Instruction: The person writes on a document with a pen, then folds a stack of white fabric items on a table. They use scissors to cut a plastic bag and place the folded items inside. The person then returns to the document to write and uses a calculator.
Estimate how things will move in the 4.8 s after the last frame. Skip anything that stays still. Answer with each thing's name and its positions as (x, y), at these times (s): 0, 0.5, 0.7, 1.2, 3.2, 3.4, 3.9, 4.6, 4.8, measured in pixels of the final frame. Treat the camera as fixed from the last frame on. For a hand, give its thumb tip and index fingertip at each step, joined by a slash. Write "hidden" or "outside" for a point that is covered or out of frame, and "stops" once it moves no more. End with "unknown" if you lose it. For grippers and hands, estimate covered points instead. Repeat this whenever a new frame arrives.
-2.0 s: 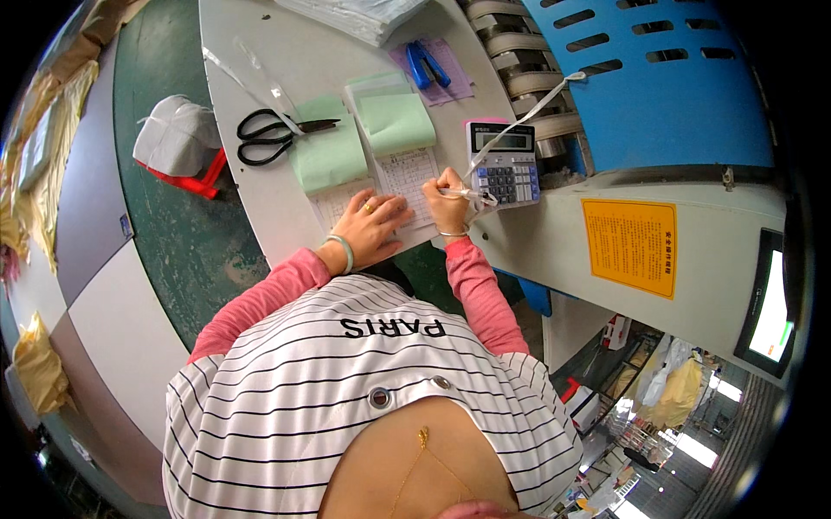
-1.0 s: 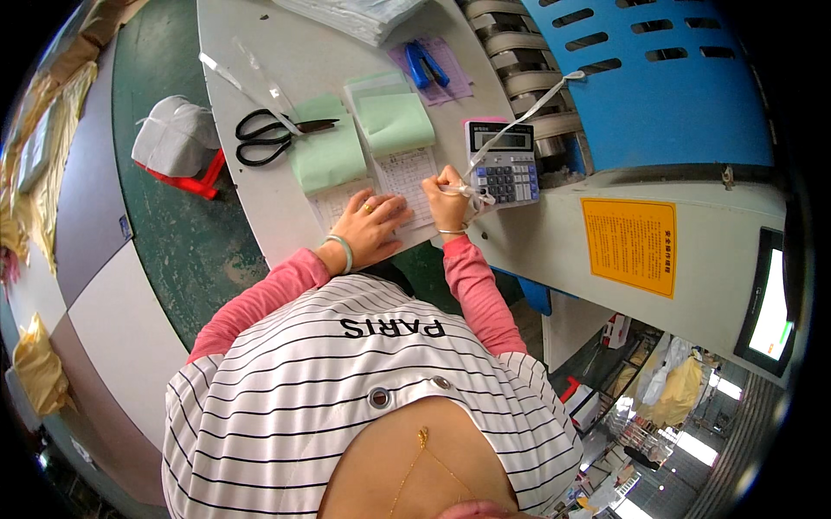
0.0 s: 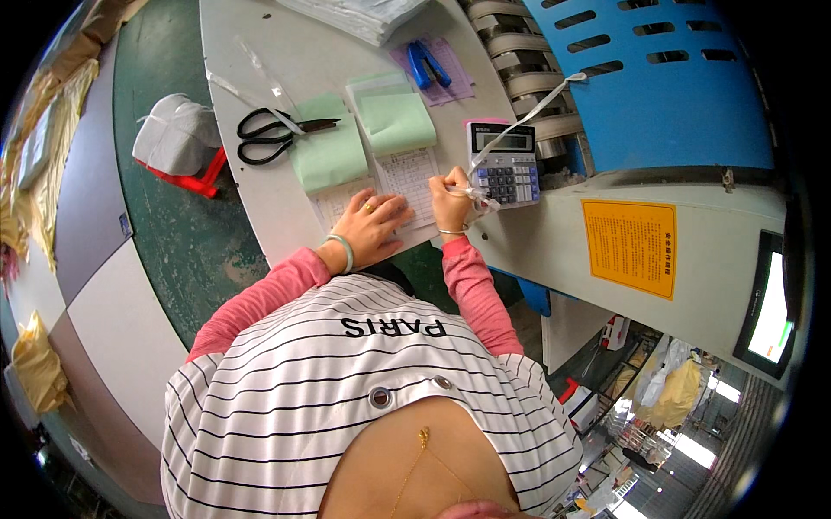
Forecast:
clear pen with white ribbon tether: (470, 195) (469, 193) (469, 193) (555, 219) (491, 222) (533, 223) (505, 212) (518, 209) (511, 201)
right hand: (435, 177)/(446, 188) (436, 177)/(448, 188) (435, 177)/(446, 186) (529, 166)/(532, 170) (491, 201)/(485, 196) (532, 193)/(526, 184) (507, 187)/(500, 177) (522, 195)/(520, 183) (520, 191)/(516, 180)

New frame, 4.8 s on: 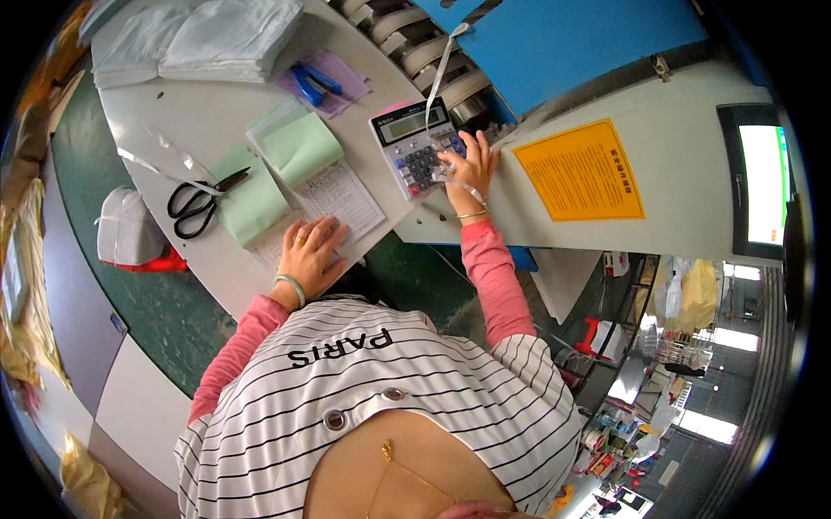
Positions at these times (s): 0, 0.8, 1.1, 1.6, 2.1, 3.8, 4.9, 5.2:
clear pen with white ribbon tether: (445, 178) (448, 206) (454, 195) (460, 186) (395, 187) (389, 173) (300, 62) (307, 114)
right hand: (451, 165)/(443, 156) (453, 188)/(444, 177) (455, 179)/(447, 165) (465, 179)/(463, 161) (378, 171)/(367, 168) (350, 172)/(366, 178) (267, 70)/(303, 80) (324, 99)/(340, 106)

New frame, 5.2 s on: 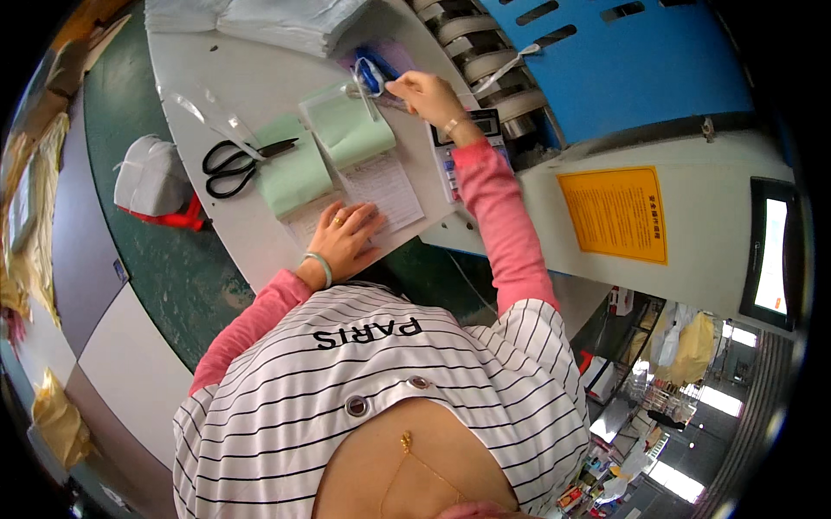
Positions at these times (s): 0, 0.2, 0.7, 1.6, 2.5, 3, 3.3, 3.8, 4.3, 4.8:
right hand: (389, 86)/(401, 96) (482, 135)/(469, 124) (470, 191)/(459, 185) (496, 177)/(484, 170) (482, 199)/(470, 195) (505, 199)/(493, 189) (506, 191)/(497, 183) (480, 187)/(468, 180) (502, 181)/(489, 166) (504, 195)/(496, 184)

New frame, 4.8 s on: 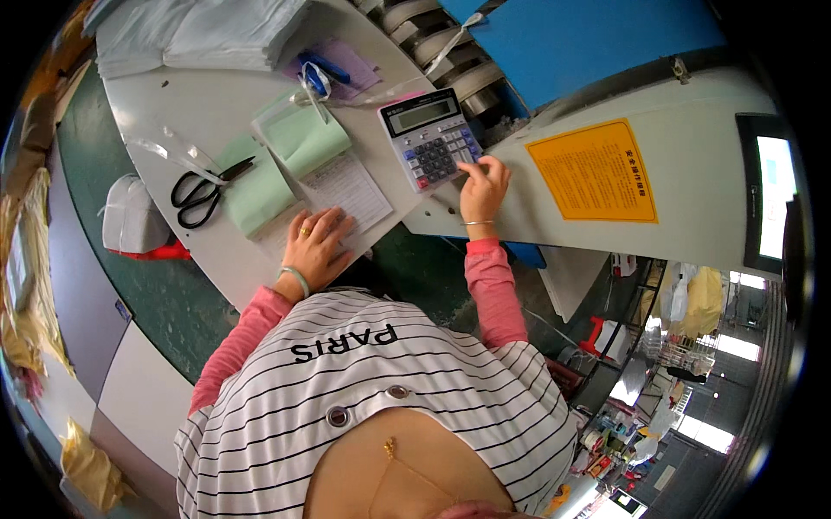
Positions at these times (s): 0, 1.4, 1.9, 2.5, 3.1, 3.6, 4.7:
right hand: (473, 173)/(462, 163) (449, 173)/(436, 167) (476, 171)/(465, 158) (456, 159)/(446, 151) (446, 164)/(435, 160) (470, 174)/(460, 161) (447, 155)/(433, 141)

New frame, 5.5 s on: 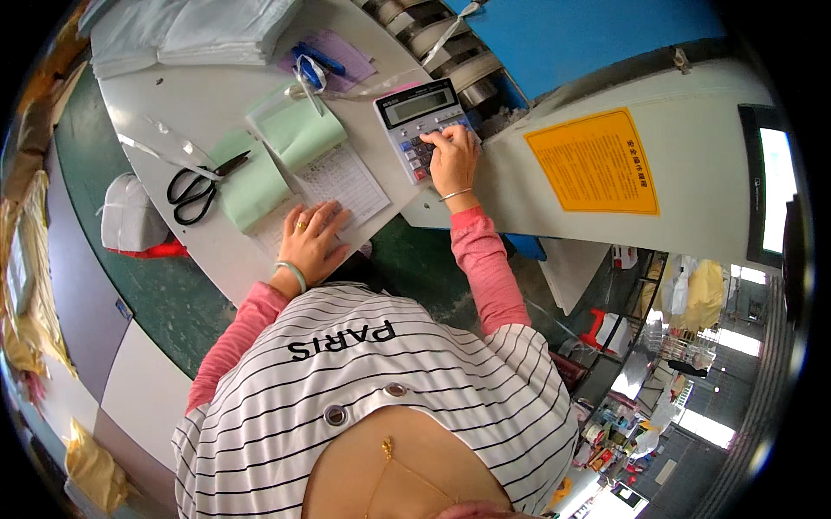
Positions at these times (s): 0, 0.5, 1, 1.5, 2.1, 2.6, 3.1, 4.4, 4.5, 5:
clear pen with white ribbon tether: (309, 93) (309, 93) (309, 93) (304, 86) (384, 132) (396, 159) (398, 164) (399, 174) stops
left hand: (343, 248)/(347, 212) (342, 248)/(346, 213) (321, 249)/(345, 214) (324, 247)/(349, 211) (357, 221)/(359, 189) (351, 215)/(356, 189) (352, 218)/(356, 189) (352, 222)/(362, 195) stops
right hand: (439, 146)/(427, 136) (481, 158)/(473, 140) (411, 142)/(406, 124) (302, 100)/(318, 95) (362, 125)/(368, 127) (357, 161)/(364, 161) (366, 158)/(374, 162) (361, 172)/(377, 178) stops

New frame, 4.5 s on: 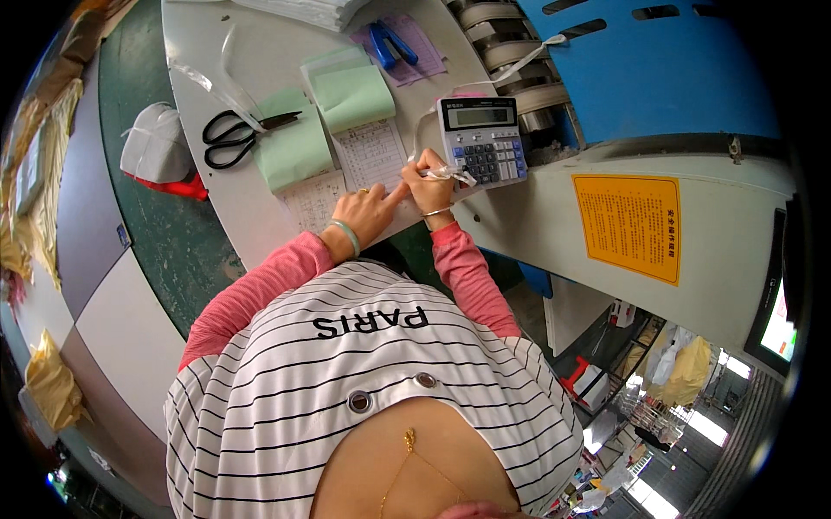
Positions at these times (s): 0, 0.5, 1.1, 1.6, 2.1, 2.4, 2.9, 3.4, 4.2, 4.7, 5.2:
clear pen with white ribbon tether: (445, 176) (446, 178) (446, 179) (447, 179) (447, 193) (429, 198) (426, 200) (427, 199) (424, 69) (379, 69) (379, 69)
left hand: (383, 210)/(401, 186) (384, 210)/(401, 187) (385, 208)/(404, 185) (385, 207)/(405, 186) (364, 195)/(365, 184) (357, 200)/(358, 184) stops
right hand: (405, 164)/(420, 174) (407, 165)/(421, 175) (410, 164)/(424, 174) (412, 165)/(425, 174) (408, 174)/(420, 188) (390, 185)/(404, 196) (392, 185)/(406, 197) (393, 186)/(406, 197) (408, 89)/(429, 102) (498, 173)/(489, 159) (476, 180)/(464, 175)

